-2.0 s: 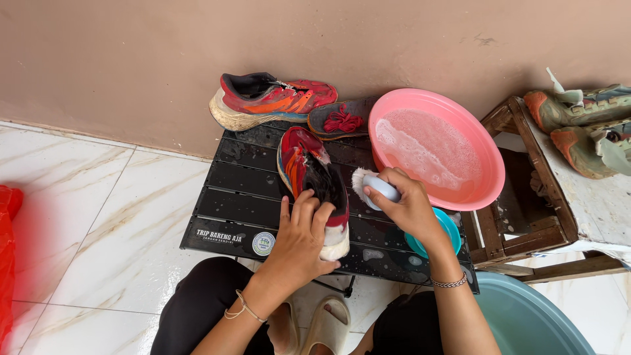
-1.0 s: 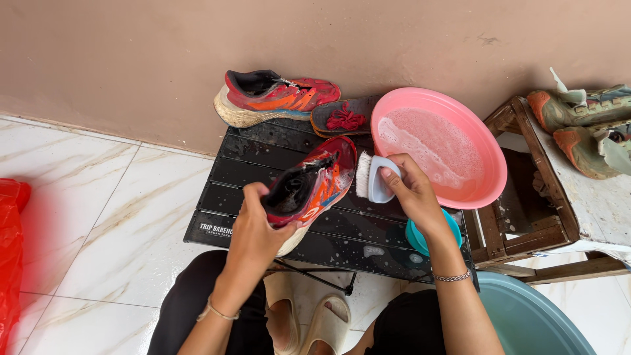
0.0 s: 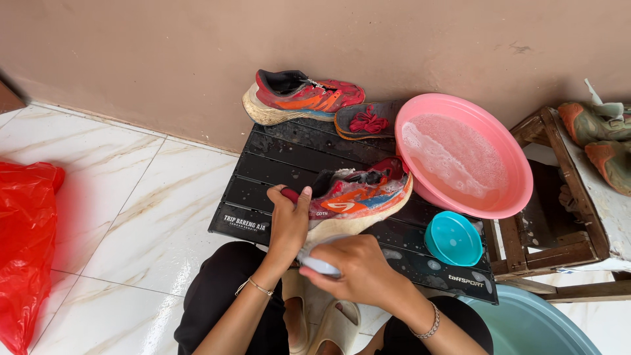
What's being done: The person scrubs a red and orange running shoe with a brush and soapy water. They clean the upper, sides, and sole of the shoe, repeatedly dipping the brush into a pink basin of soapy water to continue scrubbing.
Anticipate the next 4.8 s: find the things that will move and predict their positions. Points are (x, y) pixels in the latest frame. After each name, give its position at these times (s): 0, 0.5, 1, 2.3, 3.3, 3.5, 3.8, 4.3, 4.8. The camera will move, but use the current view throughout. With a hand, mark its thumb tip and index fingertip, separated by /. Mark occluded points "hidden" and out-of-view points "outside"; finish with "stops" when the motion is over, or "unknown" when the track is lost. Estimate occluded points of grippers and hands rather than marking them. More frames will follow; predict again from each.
pale blue scrub brush: (320, 259) (357, 229) (361, 221) (354, 223) (350, 216) (370, 194) (359, 214) (377, 202) (350, 226)
left hand: (306, 188)/(290, 192) (302, 187)/(287, 190) (297, 185)/(282, 190) (325, 204)/(270, 185) (316, 201)/(277, 187) (319, 204)/(279, 189) (317, 202)/(278, 188) (313, 201)/(275, 188) (311, 199)/(274, 186)
right hand: (303, 268)/(317, 265) (342, 231)/(348, 231) (344, 221)/(349, 223) (346, 248)/(356, 248) (333, 239)/(345, 240) (356, 208)/(368, 216) (344, 236)/(358, 238) (361, 220)/(374, 227) (335, 251)/(351, 256)

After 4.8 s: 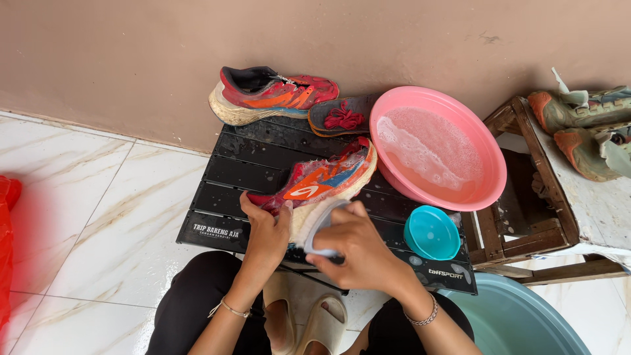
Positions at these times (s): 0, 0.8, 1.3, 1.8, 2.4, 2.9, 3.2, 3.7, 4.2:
pale blue scrub brush: (323, 229) (345, 210) (363, 185) (332, 204) (367, 184) (351, 192) (369, 180) (326, 216) (312, 232)
left hand: (283, 201)/(245, 190) (283, 202)/(244, 181) (300, 209)/(278, 192) (298, 213)/(281, 196) (294, 210)/(277, 194) (293, 209)/(277, 195) (292, 210)/(277, 192) (285, 207)/(281, 192) (294, 213)/(290, 197)
right hand: (309, 257)/(325, 260) (329, 226)/(339, 228) (352, 180)/(364, 185) (319, 212)/(321, 209) (354, 190)/(358, 185) (339, 201)/(340, 190) (358, 185)/(363, 181) (311, 220)/(314, 221) (311, 242)/(311, 240)

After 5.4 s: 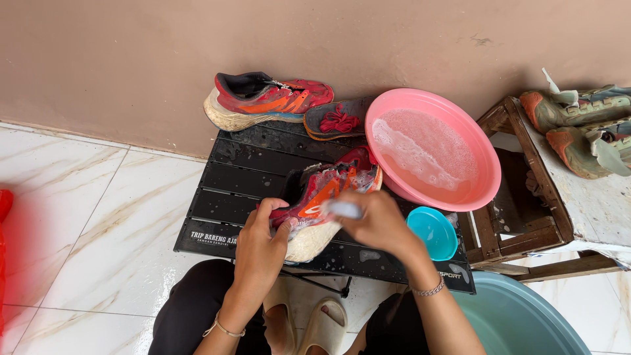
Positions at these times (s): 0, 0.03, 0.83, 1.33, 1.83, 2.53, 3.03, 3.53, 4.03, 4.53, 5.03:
red and orange running shoe: (324, 202) (324, 202) (313, 192) (305, 190) (302, 193) (304, 195) (305, 196) (303, 196) (304, 197) (304, 201) (304, 203)
pale blue scrub brush: (342, 209) (351, 198) (361, 187) (347, 199) (362, 191) (350, 199) (347, 205) (378, 193) (426, 234) (356, 209) (384, 187)
left hand: (289, 221)/(287, 209) (289, 220)/(288, 208) (334, 231)/(319, 201) (298, 231)/(303, 189) (288, 237)/(298, 192) (280, 239)/(303, 198) (278, 239)/(303, 198) (273, 235)/(300, 195) (295, 230)/(305, 185) (289, 234)/(309, 203) (287, 233)/(309, 206)
right hand: (334, 215)/(329, 213) (344, 206)/(337, 206) (350, 188)/(359, 189) (335, 203)/(342, 201) (349, 195)/(356, 191) (333, 204)/(340, 200) (337, 208)/(345, 206) (367, 198)/(373, 193) (415, 228)/(418, 226) (345, 214)/(350, 207) (372, 189)/(380, 190)

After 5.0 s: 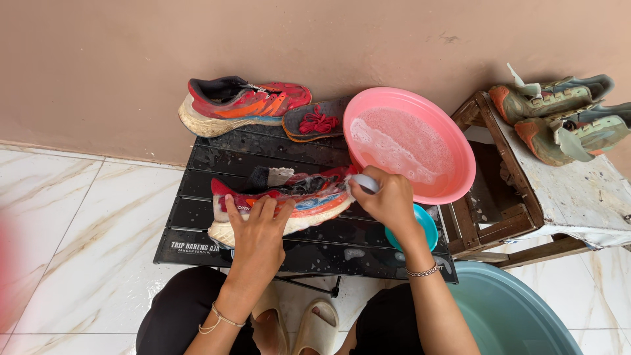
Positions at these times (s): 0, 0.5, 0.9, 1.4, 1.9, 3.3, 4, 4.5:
pale blue scrub brush: (363, 183) (359, 187) (335, 201) (303, 223) (291, 241) (293, 234) (386, 170) (400, 165)
left hand: (270, 235)/(290, 206) (271, 234)/(291, 205) (271, 232)/(287, 200) (277, 231)/(286, 195) (268, 247)/(285, 198) (271, 255)/(279, 202) (236, 233)/(259, 189) (293, 218)/(288, 185)
right hand: (352, 185)/(359, 186) (347, 190)/(356, 190) (323, 206)/(333, 204) (291, 232)/(300, 231) (283, 251)/(291, 247) (281, 242)/(291, 245) (373, 171)/(379, 169) (389, 164)/(400, 166)

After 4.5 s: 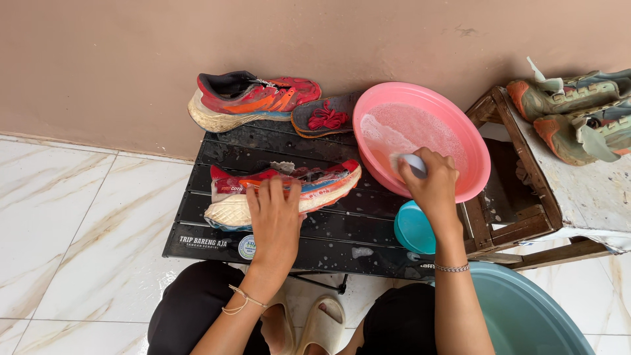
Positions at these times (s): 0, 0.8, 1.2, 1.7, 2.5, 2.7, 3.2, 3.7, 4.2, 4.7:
red and orange running shoe: (283, 195) (277, 203) (277, 204) (277, 201) (275, 207) (274, 206) (273, 209) (271, 204) (263, 204) (262, 206)
pale blue scrub brush: (410, 165) (368, 192) (362, 191) (347, 205) (346, 200) (357, 189) (363, 204) (368, 194) (350, 212) (363, 205)
left hand: (301, 217)/(295, 184) (281, 230)/(292, 201) (280, 230)/(291, 202) (278, 232)/(293, 202) (285, 230)/(291, 200) (296, 233)/(293, 204) (327, 224)/(325, 203) (326, 226)/(322, 208) (318, 229)/(316, 211) (319, 230)/(315, 212)
right hand: (399, 164)/(411, 166) (354, 194)/(366, 196) (348, 198)/(362, 199) (330, 221)/(348, 219) (332, 212)/(347, 212) (342, 197)/(355, 196) (348, 217)/(367, 219) (356, 197)/(371, 202) (334, 223)/(356, 229) (351, 212)/(366, 215)

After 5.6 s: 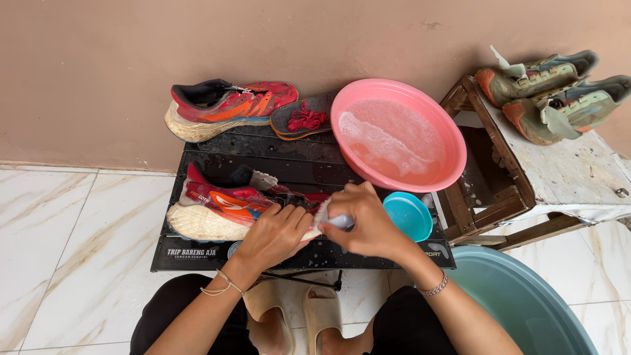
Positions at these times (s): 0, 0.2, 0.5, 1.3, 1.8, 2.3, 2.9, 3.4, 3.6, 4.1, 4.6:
red and orange running shoe: (249, 208) (251, 206) (253, 205) (253, 204) (260, 199) (254, 191) stops
pale blue scrub brush: (333, 216) (347, 200) (344, 207) (331, 210) (339, 209) (335, 211) (341, 202) (348, 205) (335, 213) (353, 201) (346, 202)
left hand: (309, 235)/(304, 223) (308, 235)/(304, 224) (310, 236)/(308, 228) (311, 238)/(310, 236) (307, 242)/(309, 235) (306, 226)/(308, 210) stops
right hand: (320, 228)/(339, 230) (336, 203)/(350, 206) (335, 212)/(349, 213) (320, 218)/(335, 219) (329, 216)/(346, 218) (324, 212)/(342, 221) (330, 211)/(347, 216) (339, 210)/(353, 214) (321, 223)/(339, 229) (345, 204)/(360, 209) (334, 207)/(351, 211)

